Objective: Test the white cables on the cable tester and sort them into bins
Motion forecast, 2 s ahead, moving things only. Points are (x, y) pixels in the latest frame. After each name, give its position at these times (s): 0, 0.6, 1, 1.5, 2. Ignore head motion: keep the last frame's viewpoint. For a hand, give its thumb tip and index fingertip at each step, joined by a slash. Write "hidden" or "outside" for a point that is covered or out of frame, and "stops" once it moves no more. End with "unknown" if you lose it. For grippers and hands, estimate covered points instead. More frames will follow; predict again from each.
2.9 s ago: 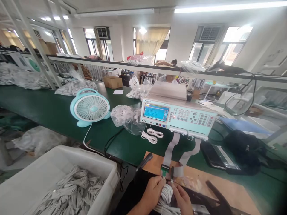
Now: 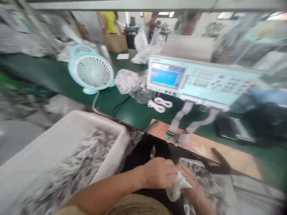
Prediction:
coiled white cable: (178, 186) (174, 159) (174, 160) (171, 155) (171, 155)
left hand: (175, 180)/(175, 183) (171, 153)/(171, 153) (173, 152)/(170, 154) (170, 145)/(168, 152) (171, 143)/(170, 150)
right hand: (181, 170)/(179, 172) (177, 149)/(173, 152) (177, 147)/(172, 150) (176, 146)/(174, 148) (176, 147)/(173, 147)

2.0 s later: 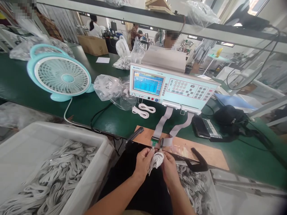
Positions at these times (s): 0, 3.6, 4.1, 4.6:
coiled white cable: hidden (146, 165) (146, 165) (149, 173)
coiled white cable: hidden (142, 170) (142, 168) (141, 177)
left hand: (155, 149)/(154, 156) (149, 157)/(151, 157) (153, 154)/(151, 158) (154, 154)/(152, 158)

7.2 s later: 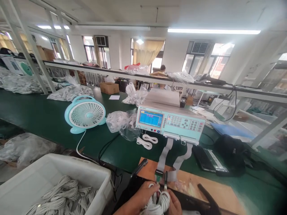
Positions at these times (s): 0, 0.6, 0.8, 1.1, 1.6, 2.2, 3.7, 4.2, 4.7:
coiled white cable: (164, 201) (164, 204) (163, 204) (163, 210) (163, 209) (162, 206) hidden (148, 143) (148, 140)
coiled white cable: (153, 207) (154, 213) (154, 212) outside outside (154, 214) (151, 194) (135, 199) (133, 207)
coiled white cable: (148, 211) outside outside outside outside outside hidden (130, 206) outside
left hand: (161, 182)/(158, 193) (160, 182)/(157, 194) (160, 183)/(157, 194) (160, 183)/(156, 194) (160, 183)/(157, 194) (160, 182)/(158, 194) (161, 194)/(155, 199) (140, 188)/(139, 196) (136, 205)/(138, 195)

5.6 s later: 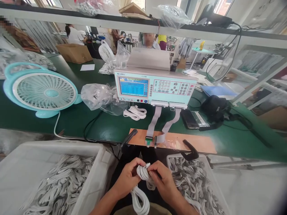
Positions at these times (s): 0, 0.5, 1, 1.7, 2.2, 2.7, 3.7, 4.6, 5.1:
coiled white cable: (145, 175) (147, 174) (150, 171) (155, 164) (153, 159) (155, 159) (155, 155) (154, 154) (161, 171)
coiled white cable: (140, 201) hidden hidden (141, 182) (147, 176) (147, 171) (152, 168) (152, 175) (151, 180)
left hand: (146, 174)/(145, 169) (150, 178)/(147, 175) (155, 171)/(149, 170) (152, 163)/(153, 156) (150, 153)/(149, 160) (149, 150)/(147, 158) (149, 148)/(147, 158) (150, 144)/(147, 153) (155, 159)/(154, 166)
right hand: (152, 171)/(149, 173) (151, 172)/(149, 171) (152, 173)/(154, 172) (158, 153)/(154, 154) (155, 149)/(152, 151) (154, 147)/(153, 149) (154, 148)/(152, 149) unknown

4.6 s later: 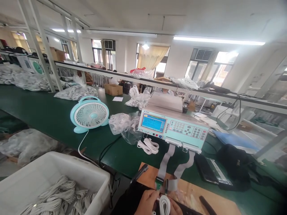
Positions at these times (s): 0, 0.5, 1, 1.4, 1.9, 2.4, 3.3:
coiled white cable: (165, 205) outside hidden hidden hidden hidden hidden
left hand: (161, 189)/(156, 202) outside outside outside outside (164, 211)/outside (161, 200)/(159, 212)

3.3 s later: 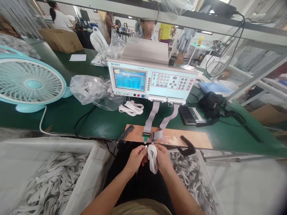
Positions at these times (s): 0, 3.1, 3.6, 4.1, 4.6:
bunch of coiled white cables: hidden hidden hidden (147, 184) (140, 186)
coiled white cable: hidden hidden hidden (156, 181) (150, 177)
right hand: (152, 144)/(150, 149) (152, 144)/(150, 146) (152, 147)/(151, 153) (194, 162)/(193, 165) (157, 175)/(150, 173)

